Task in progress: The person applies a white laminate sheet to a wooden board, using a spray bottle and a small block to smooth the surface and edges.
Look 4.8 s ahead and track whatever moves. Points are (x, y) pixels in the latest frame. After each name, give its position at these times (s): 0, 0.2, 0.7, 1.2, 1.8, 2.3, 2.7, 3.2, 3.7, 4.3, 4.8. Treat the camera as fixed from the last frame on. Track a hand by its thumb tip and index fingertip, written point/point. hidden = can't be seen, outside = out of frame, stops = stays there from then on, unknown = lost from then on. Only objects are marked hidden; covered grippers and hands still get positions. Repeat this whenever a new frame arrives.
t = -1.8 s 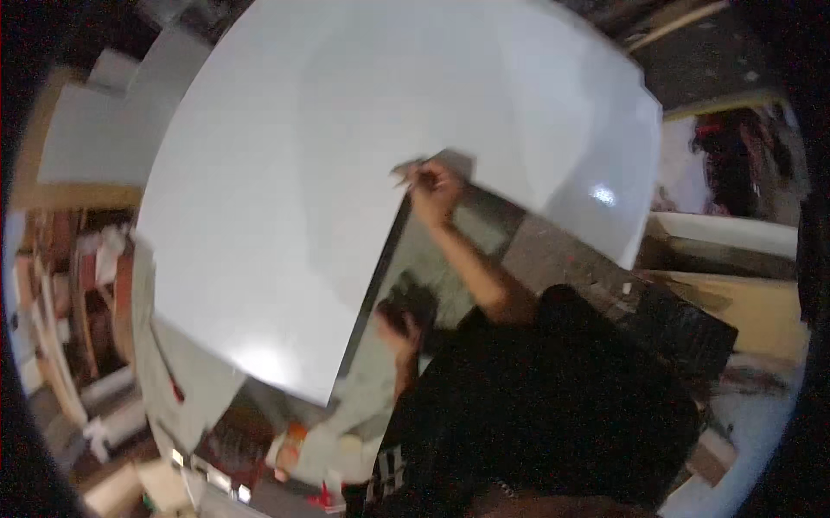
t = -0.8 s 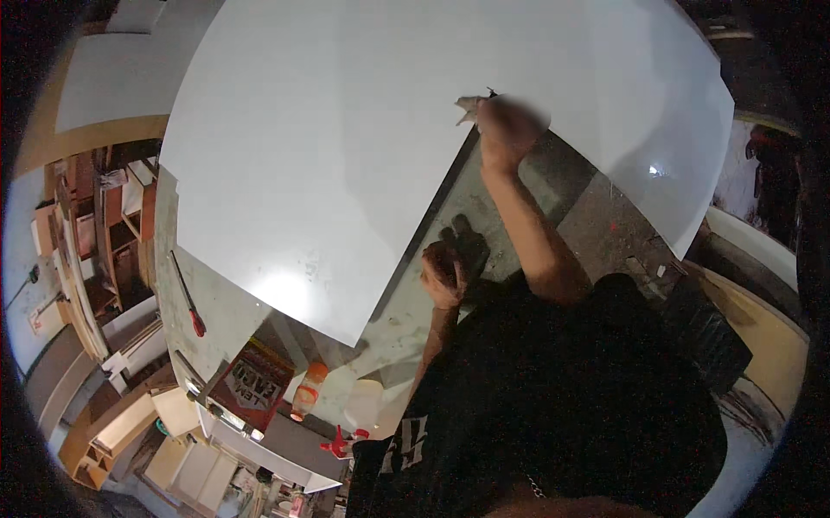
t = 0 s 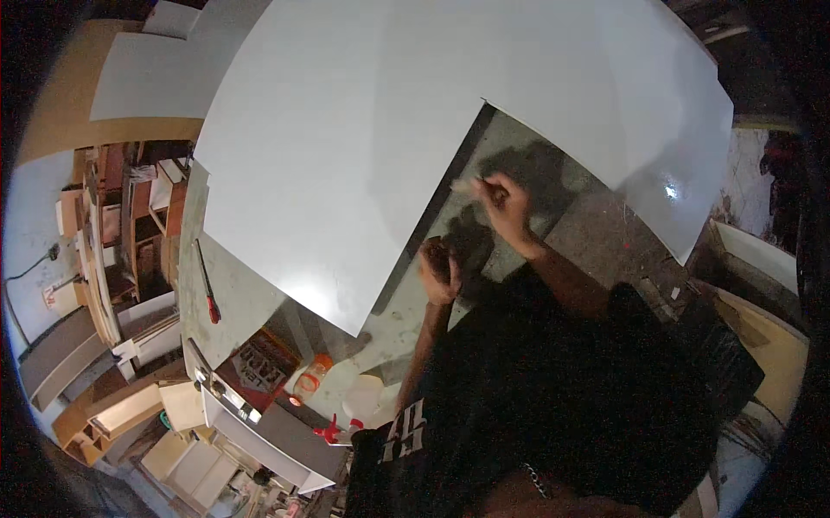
small gray sandpaper piece: (464, 186) (536, 213) (594, 210) (444, 140) (456, 135) (444, 171) (380, 309) (361, 335) (472, 100) (377, 292) (370, 321)
left hand: (451, 249)/(437, 236) (459, 187)/(431, 165) (543, 262)/(541, 236) (440, 350)/(430, 337) (413, 345)/(388, 340) (384, 323)/(349, 324) (381, 326)/(353, 322) (370, 330)/(359, 314) (368, 330)/(350, 318) (368, 335)/(349, 317) (373, 344)/(353, 329)
right hand: (478, 181)/(485, 183) (541, 209)/(548, 213) (599, 209)/(604, 208) (451, 133)/(454, 130) (453, 137)/(458, 139) (432, 184)/(435, 186) (379, 305)/(382, 303) (373, 322)/(370, 320) (486, 96)/(491, 88) (381, 293)/(379, 290) (369, 316)/(369, 317)

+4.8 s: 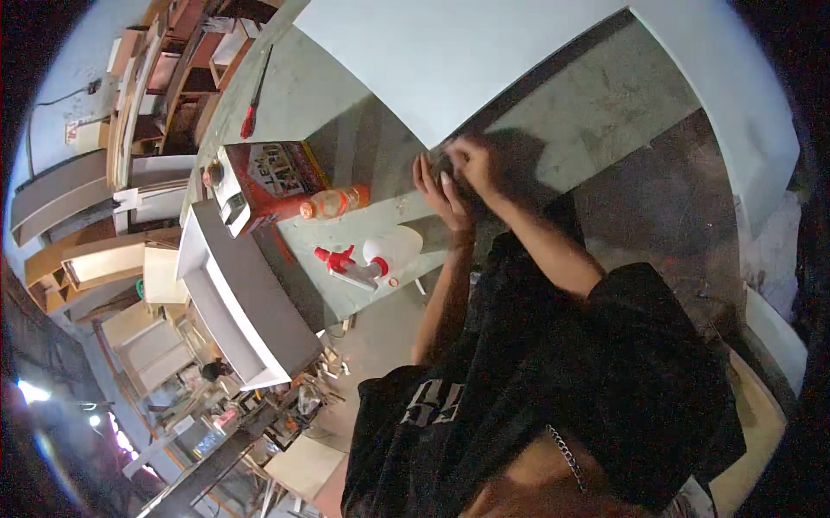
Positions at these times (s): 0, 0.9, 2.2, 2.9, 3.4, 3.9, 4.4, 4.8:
small gray sandpaper piece: (447, 154) (706, 210) (753, 196) (767, 183) (756, 171) (760, 190) (757, 179) (757, 184)
left hand: (445, 174)/(425, 154) (529, 254)/(526, 240) (706, 75)/(660, 52) (746, 163)/(729, 149) (765, 187)/(750, 177) (760, 184)/(749, 177) stops
right hand: (449, 148)/(449, 150) (713, 226)/(718, 220) (761, 199)/(761, 200) (767, 176)/(765, 174) (753, 165)/(752, 162) (753, 169)/(754, 169) stops

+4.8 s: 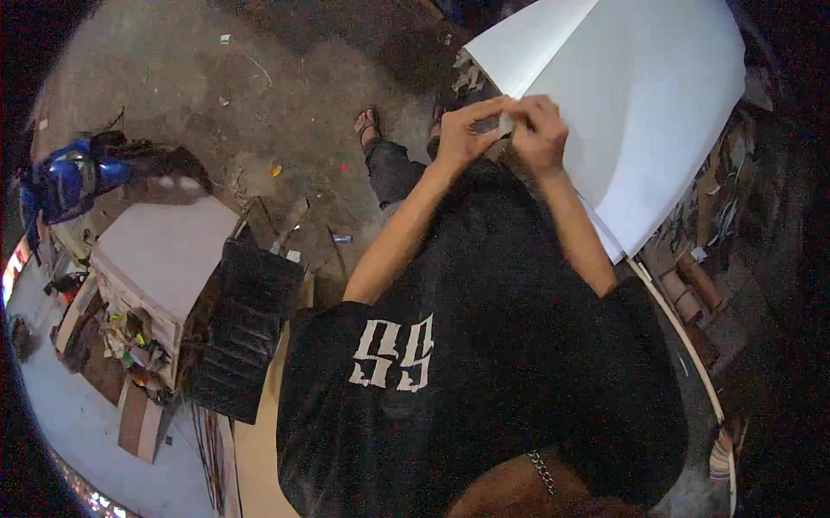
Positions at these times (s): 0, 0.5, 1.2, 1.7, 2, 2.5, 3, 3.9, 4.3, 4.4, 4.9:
small gray sandpaper piece: (507, 123) (531, 128) (525, 96) (517, 110) (521, 110) (517, 111) (523, 95) (538, 78) (537, 103) (530, 115) (524, 117)
right hand: (520, 108)/(516, 100) (542, 120)/(546, 112) (529, 98)/(528, 91) (523, 95)/(530, 97) (525, 95)/(531, 101) (529, 93)/(535, 98) (536, 82)/(538, 84) (542, 71)/(542, 68) (545, 90)/(547, 77) (535, 105)/(535, 89) (541, 113)/(541, 107)

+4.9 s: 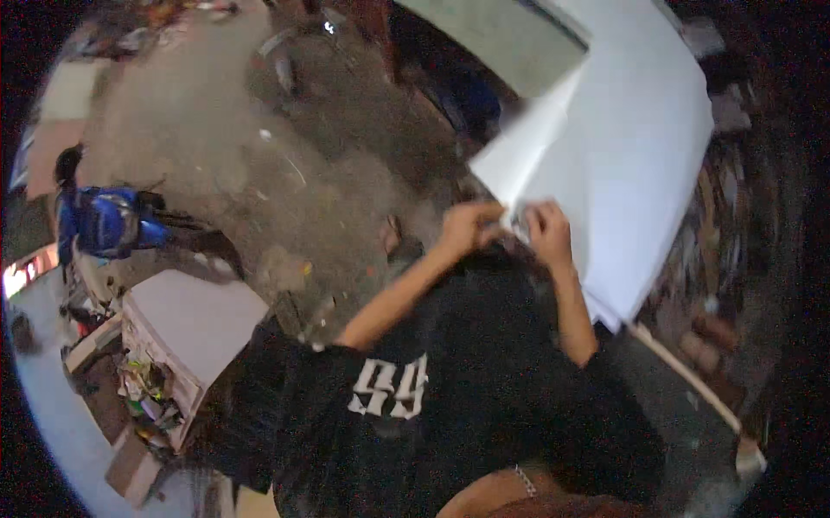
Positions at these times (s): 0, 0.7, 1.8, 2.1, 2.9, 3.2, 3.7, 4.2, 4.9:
small gray sandpaper piece: (517, 218) (517, 224) (519, 195) (518, 201) (564, 193) (498, 234) (522, 190) (524, 190) (497, 233)
left hand: (505, 232)/(501, 210) (500, 234)/(499, 214) (504, 228)/(503, 207) (507, 231)/(505, 204) (504, 235)/(505, 191) (493, 239)/(500, 191) (507, 230)/(503, 195) (513, 231)/(506, 193) (492, 227)/(490, 168)
right hand: (530, 212)/(530, 207) (516, 215)/(520, 210) (521, 201)/(519, 200) (525, 203)/(520, 198) (560, 189)/(561, 186) (511, 230)/(507, 228) (525, 191)/(526, 193) (534, 190)/(531, 185) (505, 233)/(504, 229)

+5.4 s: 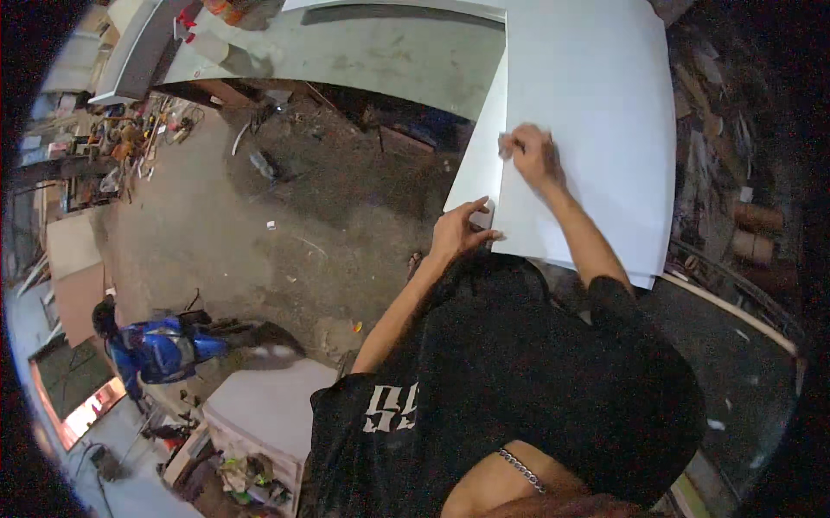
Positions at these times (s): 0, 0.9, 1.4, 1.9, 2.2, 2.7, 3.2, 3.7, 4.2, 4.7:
small gray sandpaper piece: (504, 145) (503, 79) (527, 28) (518, 33) (513, 122) (516, 62) (507, 147) (522, 90) (526, 104) (531, 89)
white spray bottle with red nozzle: (207, 44) (207, 44) (207, 44) (207, 44) (194, 44) (263, 19) (376, 35) (385, 40) (388, 50) (388, 55)
left hand: (500, 234)/(485, 196) (488, 240)/(486, 201) (234, 59)/(191, 70) (209, 27)/(176, 30) (195, 30)/(193, 25) (265, 11)/(267, 2) (374, 18)/(372, 6) (382, 24)/(377, 6) (386, 31)/(382, 5) (383, 34)/(382, 7)
right hand: (510, 140)/(514, 142) (508, 76)/(512, 79) (526, 28)/(531, 33) (526, 31)/(530, 36) (520, 120)/(521, 125) (522, 66)/(526, 72) (506, 150)/(510, 147) (523, 91)/(527, 98) (529, 100)/(531, 106) (533, 93)/(534, 98)

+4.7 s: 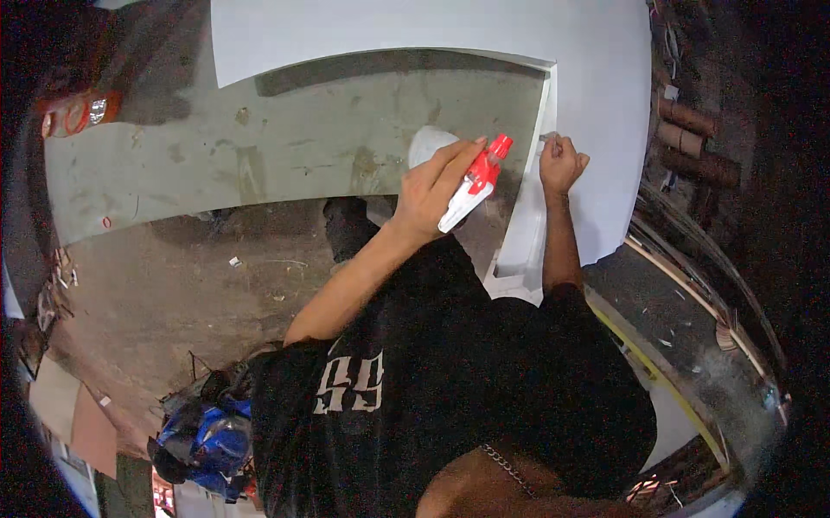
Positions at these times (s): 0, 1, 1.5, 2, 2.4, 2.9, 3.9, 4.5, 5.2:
small gray sandpaper piece: (549, 137) (551, 115) (550, 76) (525, 303) hidden hidden hidden (539, 261) (537, 229)
white spray bottle with red nozzle: (447, 166) (442, 168) (444, 171) (439, 152) (516, 124) (519, 45) (495, 206) (437, 211) (152, 135)
left hand: (480, 181)/(481, 139) (464, 185)/(458, 146) (469, 196)/(463, 157) (461, 159)/(452, 127) (532, 143)/(526, 113) (545, 62)/(513, 39) (555, 196)/(530, 189) (453, 163)/(444, 147) (100, 155)/(90, 135)
right hand: (552, 144)/(552, 149) (553, 116)/(560, 126) (551, 78)/(558, 83) (517, 304)/(524, 307) (475, 314)/(475, 318) (462, 292)/(460, 295) (458, 293)/(457, 297) (544, 268)/(545, 266) (543, 231)/(540, 222)

